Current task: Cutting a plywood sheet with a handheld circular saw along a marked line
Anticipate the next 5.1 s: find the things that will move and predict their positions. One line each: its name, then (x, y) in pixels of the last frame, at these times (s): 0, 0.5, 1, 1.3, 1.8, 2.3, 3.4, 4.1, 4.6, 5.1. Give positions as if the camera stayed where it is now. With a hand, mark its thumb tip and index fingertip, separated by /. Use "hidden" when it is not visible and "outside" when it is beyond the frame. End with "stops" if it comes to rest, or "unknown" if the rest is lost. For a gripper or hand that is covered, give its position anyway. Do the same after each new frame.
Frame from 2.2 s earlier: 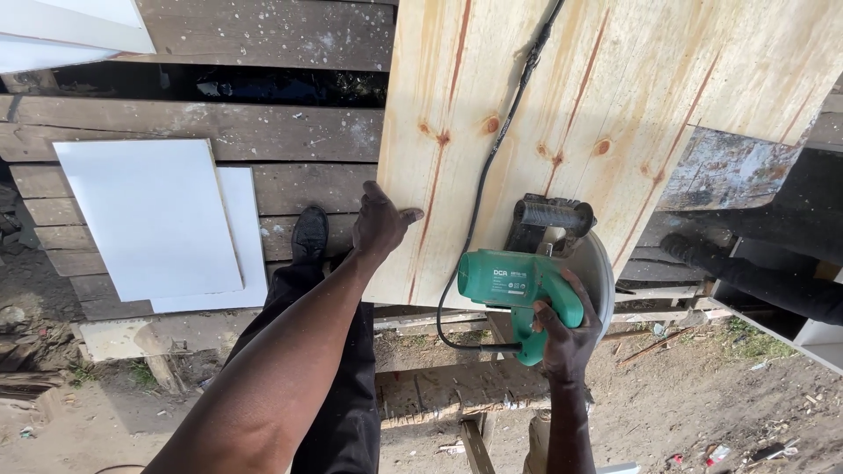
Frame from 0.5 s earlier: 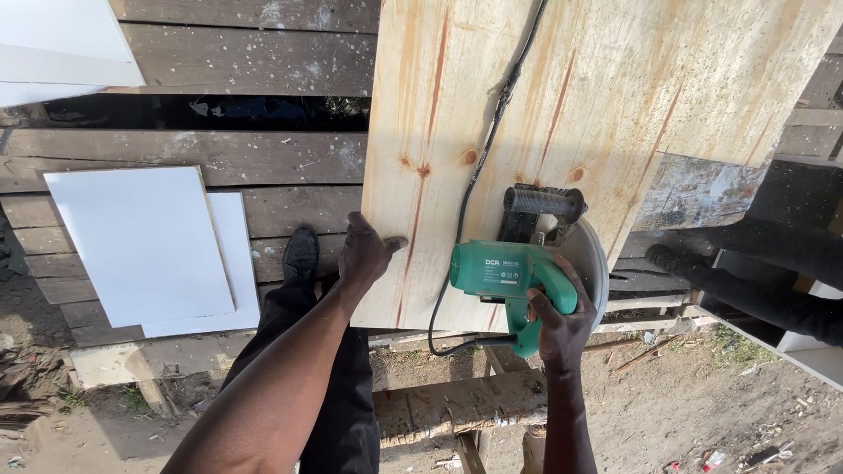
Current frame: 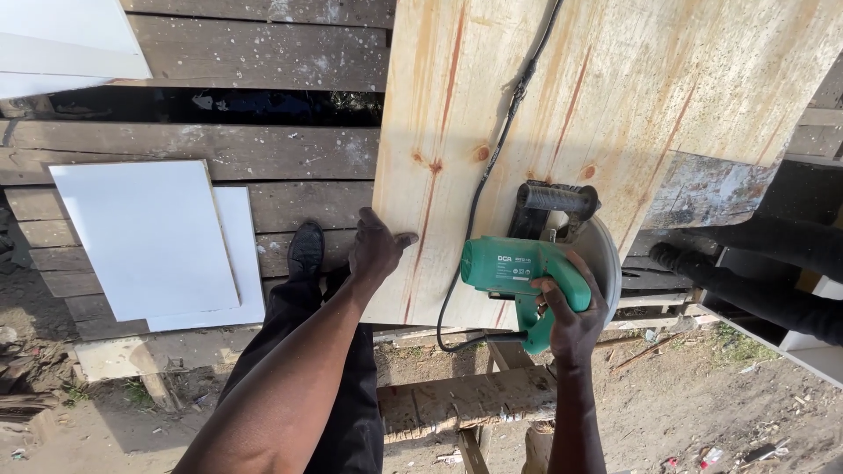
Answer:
green circular saw: (543, 265) (542, 266) (553, 267) (558, 270) (556, 265) (563, 257) (551, 405) (541, 384) (533, 377) (541, 385)
left hand: (412, 234)/(374, 217) (411, 235)/(374, 216) (413, 233)/(374, 217) (413, 235)/(374, 217) (415, 235)/(371, 219) (419, 230)/(371, 217) (541, 422)/(516, 397) (531, 383)/(516, 372) (540, 378)/(524, 370) (537, 374)/(520, 373)
right hand: (548, 282)/(569, 254) (551, 277)/(569, 254) (550, 278)/(571, 253) (550, 279)/(573, 253) (543, 283)/(569, 255) (546, 284)/(572, 254) (559, 428)/(555, 410) (494, 449)/(515, 449) (478, 423)/(492, 427) (536, 405)/(547, 406)

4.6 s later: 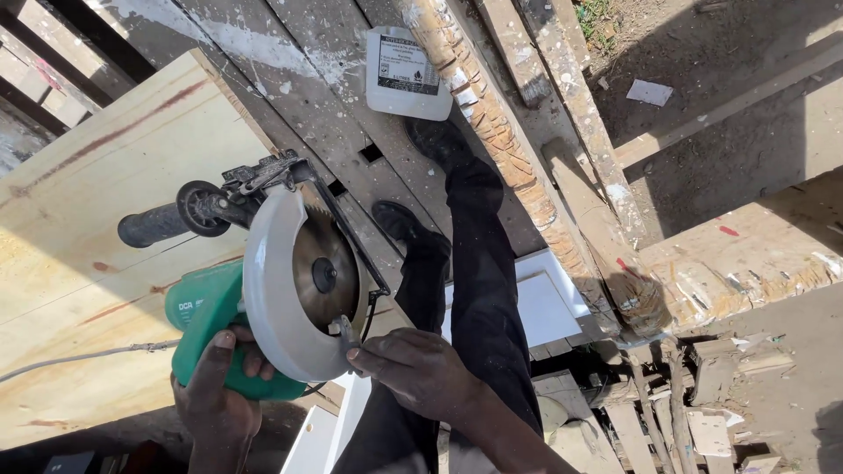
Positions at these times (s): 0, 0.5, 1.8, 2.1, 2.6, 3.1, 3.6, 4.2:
green circular saw: (263, 283) (255, 278) (244, 283) (215, 302) (177, 372) (284, 336) (217, 365) (150, 399)
left hand: (229, 339)/(249, 340) (233, 336)/(252, 352) (247, 325)/(258, 351) (242, 335)/(239, 337) (192, 443)/(204, 440) (221, 319)/(227, 388) (223, 316)/(222, 394) (189, 356)/(222, 391)
right hand: (359, 363)/(350, 352) (292, 260)/(279, 239) (347, 221)/(349, 214) (266, 363)/(286, 345) (158, 398)/(190, 342) (302, 365)/(266, 317) (237, 387)/(202, 360) (162, 419)/(122, 383)

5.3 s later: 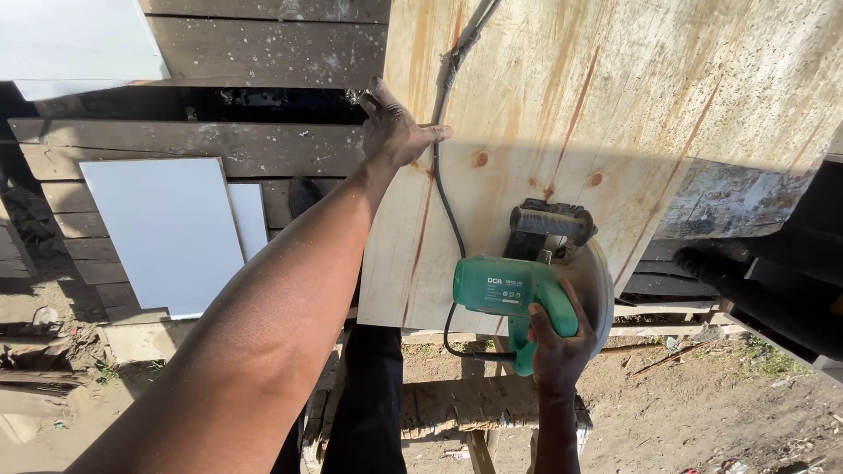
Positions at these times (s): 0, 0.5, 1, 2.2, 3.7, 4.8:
green circular saw: (535, 283) (542, 266) (549, 250) (572, 209) (594, 147) (594, 144)
left hand: (455, 130)/(371, 81) (454, 131)/(375, 83) (451, 136)/(374, 85) (434, 128)/(379, 84) (441, 116)/(376, 68) (443, 113)/(373, 57)
right hand: (536, 303)/(561, 278) (543, 289)/(568, 262) (550, 275)/(574, 246) (570, 231)/(601, 201) (587, 187)/(622, 149) (594, 176)/(630, 139)

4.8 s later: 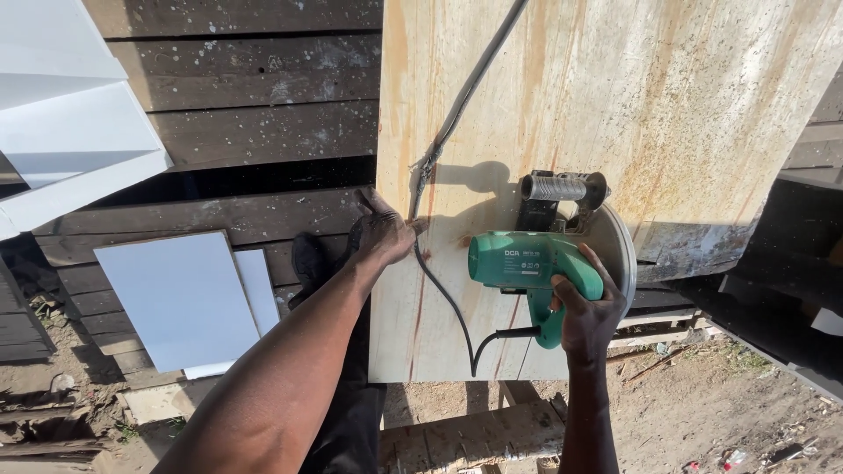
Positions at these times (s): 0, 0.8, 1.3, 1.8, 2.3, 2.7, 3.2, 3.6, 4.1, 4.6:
green circular saw: (553, 254) (563, 226) (571, 208) (580, 176) (595, 136) (604, 113) (617, 74) (628, 39) outside outside
left hand: (426, 222)/(363, 180) (422, 219)/(371, 177) (425, 207)/(380, 190) (423, 224)/(367, 191) (414, 229)/(367, 196) (422, 227)/(370, 192) (426, 232)/(372, 192) (416, 241)/(412, 222) (420, 239)/(362, 202) (411, 269)/(404, 260)
right hand: (555, 283)/(582, 249) (563, 255)/(589, 219) (571, 231)/(596, 195) (580, 201)/(608, 163) (595, 167)/(624, 127) (604, 141)/(634, 101) (617, 99)/(647, 60) (635, 60)/(656, 24) (649, 10)/outside outside

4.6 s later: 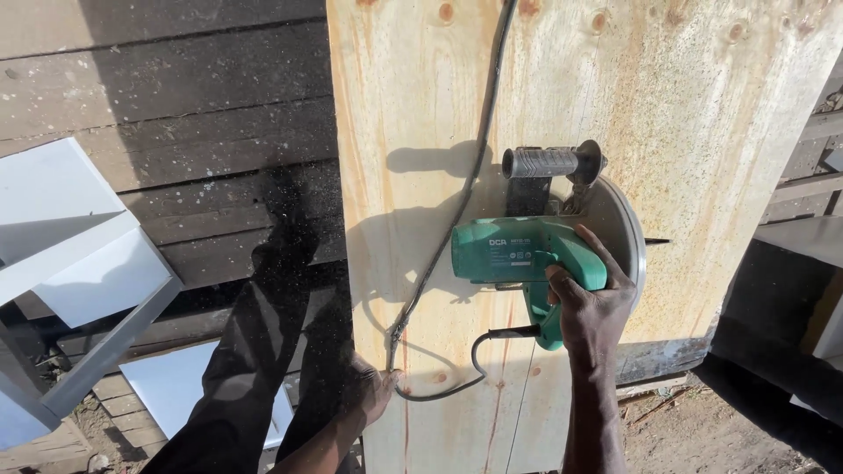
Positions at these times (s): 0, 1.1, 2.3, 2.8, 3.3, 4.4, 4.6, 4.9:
green circular saw: (548, 244) (564, 205) (573, 156) (583, 121) (588, 87) outside outside outside
left hand: (402, 372)/(394, 374) outside outside outside outside/(345, 3) (373, 24)/(351, 42) (371, 33)/(351, 49) (382, 57)/(362, 70)
right hand: (554, 273)/(573, 225) (569, 235)/(590, 190) (580, 182)/(601, 136) (584, 151)/(614, 98) (590, 115)/(620, 62) (606, 33)/outside (610, 18)/outside outside

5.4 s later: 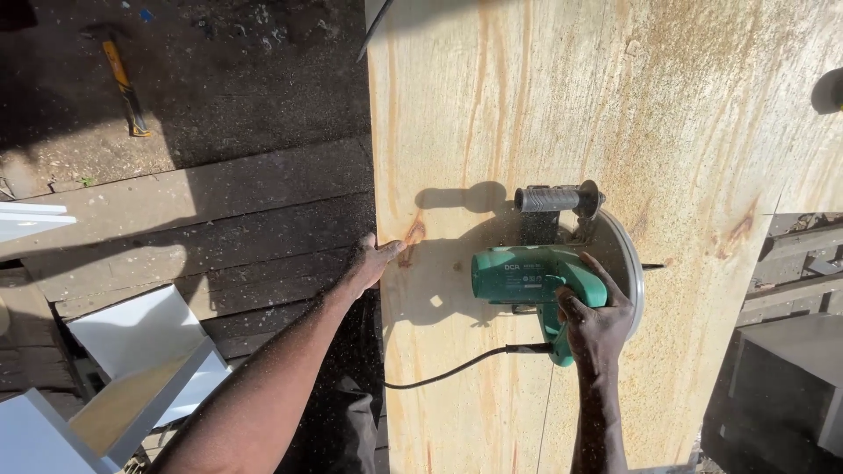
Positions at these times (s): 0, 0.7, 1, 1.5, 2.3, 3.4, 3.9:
green circular saw: (557, 270) (557, 245) (559, 237) (555, 242) (556, 242) (563, 212) (564, 193)
left hand: (416, 243)/(401, 249) (402, 252)/(388, 257) (391, 249)/(379, 257) (377, 249)/(380, 258) (419, 163)/(372, 133) stops
right hand: (557, 294)/(578, 255) (559, 271)/(580, 231) (559, 263)/(581, 222) (555, 269)/(579, 228) (558, 269)/(581, 228) (564, 239)/(586, 199) (566, 219)/(587, 177)

